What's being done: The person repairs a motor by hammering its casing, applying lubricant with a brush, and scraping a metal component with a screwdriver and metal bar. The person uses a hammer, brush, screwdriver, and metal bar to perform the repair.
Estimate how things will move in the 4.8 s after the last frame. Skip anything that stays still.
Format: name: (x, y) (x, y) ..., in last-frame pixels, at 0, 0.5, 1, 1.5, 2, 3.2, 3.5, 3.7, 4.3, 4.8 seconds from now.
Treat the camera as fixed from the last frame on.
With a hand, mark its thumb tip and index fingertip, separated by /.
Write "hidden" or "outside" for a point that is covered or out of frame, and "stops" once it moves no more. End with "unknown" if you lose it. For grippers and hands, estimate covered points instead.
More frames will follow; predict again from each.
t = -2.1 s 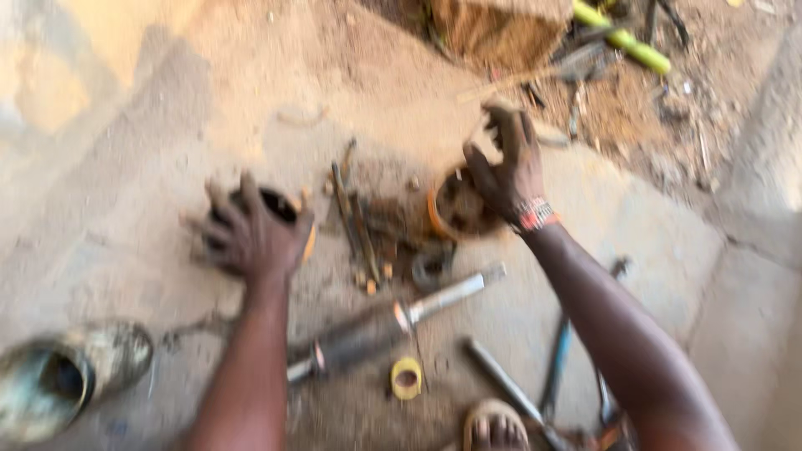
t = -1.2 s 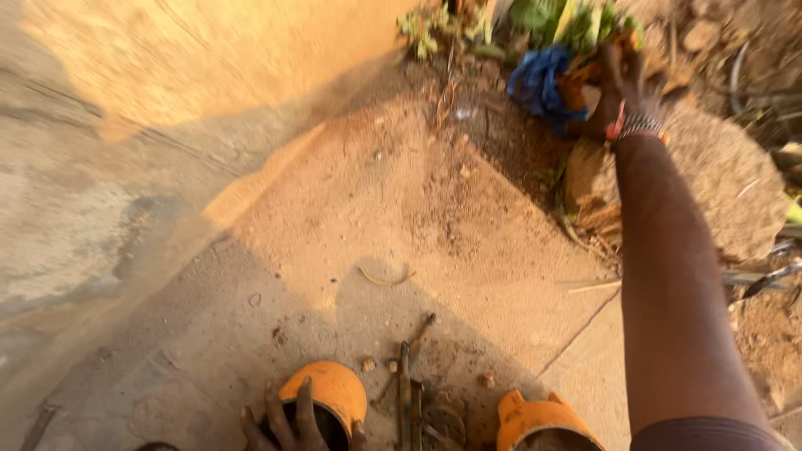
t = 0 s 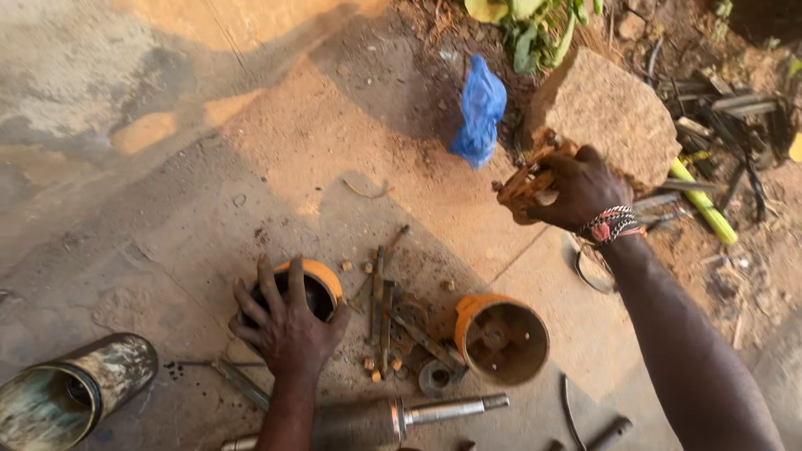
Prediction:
round orange metal motor end housing: (533, 182) (629, 376) outside outside outside outside outside outside stops
blue plastic bag: (479, 113) (450, 112) hidden hidden hidden hidden hidden hidden hidden hidden
left hand: (343, 311)/(293, 263) (326, 285)/(276, 227) (312, 350)/(332, 290) outside outside outside outside outside outside outside
right hand: (524, 217)/(542, 165) (636, 400)/(648, 372) outside outside outside outside outside outside outside outside

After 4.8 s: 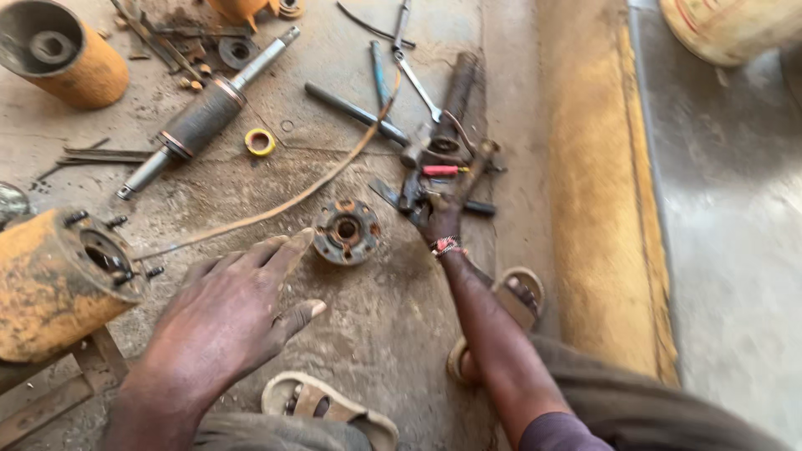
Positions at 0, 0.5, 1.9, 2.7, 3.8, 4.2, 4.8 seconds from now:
red and yellow screwdriver: (447, 170) (452, 166) (353, 229) (363, 222) (326, 242) (341, 224) (362, 218)
slim rusty pipe with flared end: (474, 175) (497, 166) (507, 215) stops
left hand: (313, 315)/(293, 241) (308, 281)/(289, 232) (309, 325)/(287, 260) (311, 327)/(294, 261) (317, 330)/(297, 267) (319, 323)/(298, 259) (322, 326)/(304, 262)
right hand: (428, 208)/(426, 201) (462, 175)/(465, 172) (373, 207)/(396, 193) (378, 198)/(384, 190) (368, 204)/(380, 191) (365, 196)/(378, 181) (363, 204)/(372, 190)

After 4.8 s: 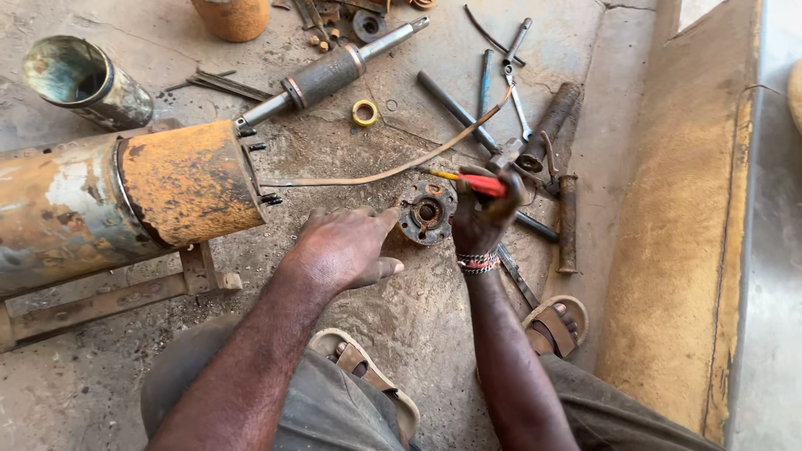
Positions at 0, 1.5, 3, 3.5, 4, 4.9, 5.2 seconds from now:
red and yellow screwdriver: (469, 182) (432, 209) (456, 191) (443, 196) (543, 194) (482, 213) (513, 201)
left hand: (398, 272)/(388, 213) (398, 276)/(389, 220) (402, 280)/(391, 221) (400, 280)/(384, 231) (404, 278)/(395, 217) (409, 285)/(404, 224) (410, 287)/(402, 230)
right hand: (437, 181)/(453, 169) (445, 207)/(462, 197) (448, 188)/(466, 176) (448, 196)/(470, 182) (534, 196)/(576, 192) (491, 213)/(513, 198) (507, 200)/(536, 184)

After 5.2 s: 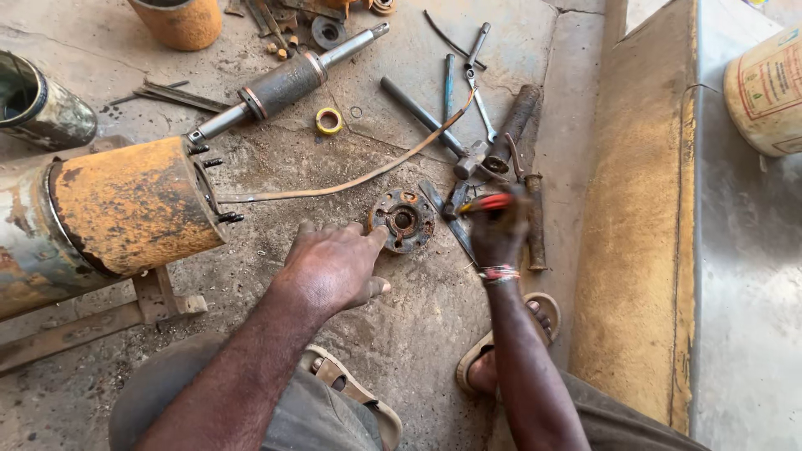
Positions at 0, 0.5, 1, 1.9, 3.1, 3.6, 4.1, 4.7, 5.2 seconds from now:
round orange metal motor end housing: (402, 220) (402, 220) (402, 220) (402, 220) (402, 220) (403, 205) (400, 211) (400, 211) (395, 206)
red and yellow screwdriver: (482, 204) (475, 215) (434, 212) (414, 199) (453, 239) (434, 239) (465, 229) (463, 229) (413, 251)
left hand: (383, 296)/(372, 239) (383, 292)/(367, 237) (379, 296)/(371, 237) (381, 293)/(366, 230) (376, 204)/(354, 184) (383, 200)/(386, 212) (382, 199)/(383, 208) (378, 202)/(387, 219) (368, 202)/(378, 210)
right hand: (476, 203)/(503, 186) (466, 210)/(490, 198) (433, 208)/(450, 188) (420, 199)/(437, 182) (451, 235)/(465, 242) (448, 262)/(443, 247) (450, 229)/(430, 221) (433, 231)/(407, 236) (416, 242)/(402, 232)

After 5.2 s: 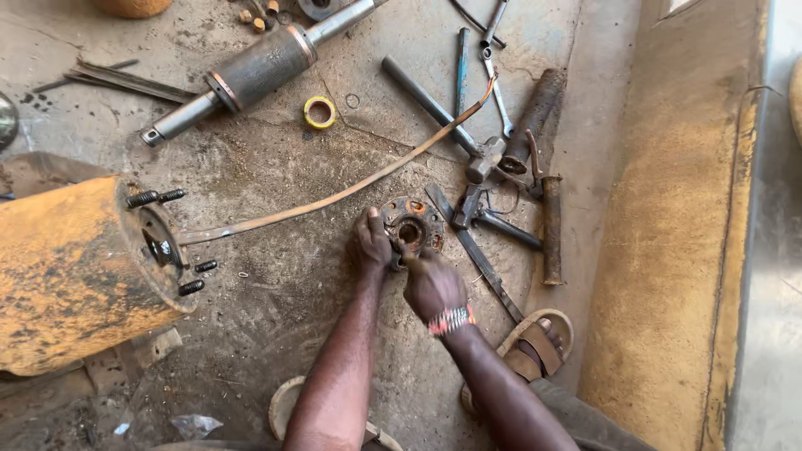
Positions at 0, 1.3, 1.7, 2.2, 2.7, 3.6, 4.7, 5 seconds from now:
round orange metal motor end housing: (407, 233) (407, 239) (358, 210) (332, 217) (334, 217) (332, 216) (332, 212) (328, 209)
red and yellow screwdriver: (424, 276) (442, 297) (418, 265) (410, 242) (410, 264) (410, 253) (369, 253) (372, 248)
left hand: (371, 208)/(382, 213) (391, 202)/(375, 195) (374, 217)/(358, 197) (338, 185)/(311, 179) (334, 185)/(313, 183) (331, 180)/(308, 182) (294, 185)/(297, 205) (289, 188)/(290, 203)
right hand: (428, 266)/(411, 251) (438, 288)/(436, 276) (399, 255)/(391, 242) (379, 229)/(370, 225) (374, 247)/(357, 241) (370, 242)/(348, 241) (346, 223)/(339, 219) (348, 224)/(339, 229)

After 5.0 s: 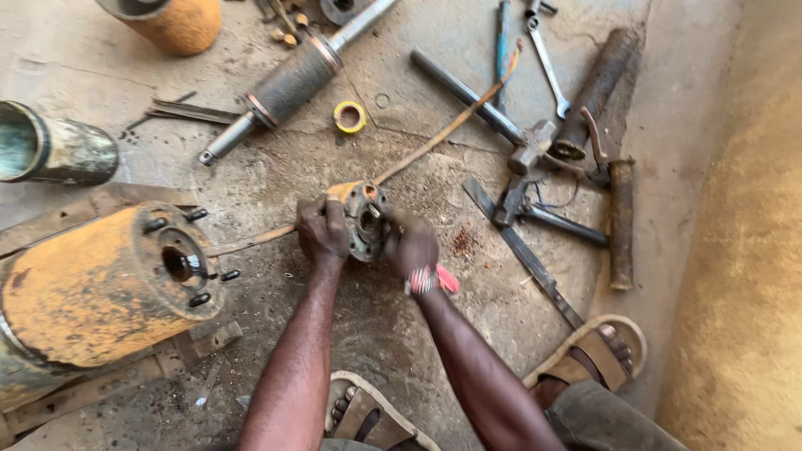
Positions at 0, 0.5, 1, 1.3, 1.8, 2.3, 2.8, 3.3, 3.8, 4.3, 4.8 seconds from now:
round orange metal motor end housing: (361, 220) (361, 223) (362, 222) (361, 224) (362, 223) (363, 221) (375, 219) (424, 203) (467, 188) (451, 194) (445, 192)
red and yellow screwdriver: (416, 251) (435, 266) (446, 246) (448, 247) (448, 258) (444, 271) (449, 305) stops
long flat metal bar: (521, 251) (521, 251) (521, 251) (521, 251) (521, 251) (521, 251) (528, 259) (487, 216) (564, 222) (489, 224) (452, 280)
left hand: (328, 200)/(333, 212) (328, 201)/(334, 218) (327, 202)/(333, 218) (328, 203)/(333, 218) (329, 204)/(332, 213) (327, 200)/(334, 212) (385, 202)/(360, 198) (592, 215)/(572, 180) (490, 200)/(468, 163) (458, 211)/(440, 160) (447, 193)/(413, 164)
right hand: (386, 230)/(378, 235) (399, 233)/(389, 231) (414, 246)/(389, 230) (409, 249)/(386, 237) (413, 245)/(386, 229) (401, 254)/(385, 254) (511, 274)/(530, 251) (641, 312)/(663, 293) (568, 286)/(587, 268) (495, 267)/(499, 238) (454, 286)/(455, 266)

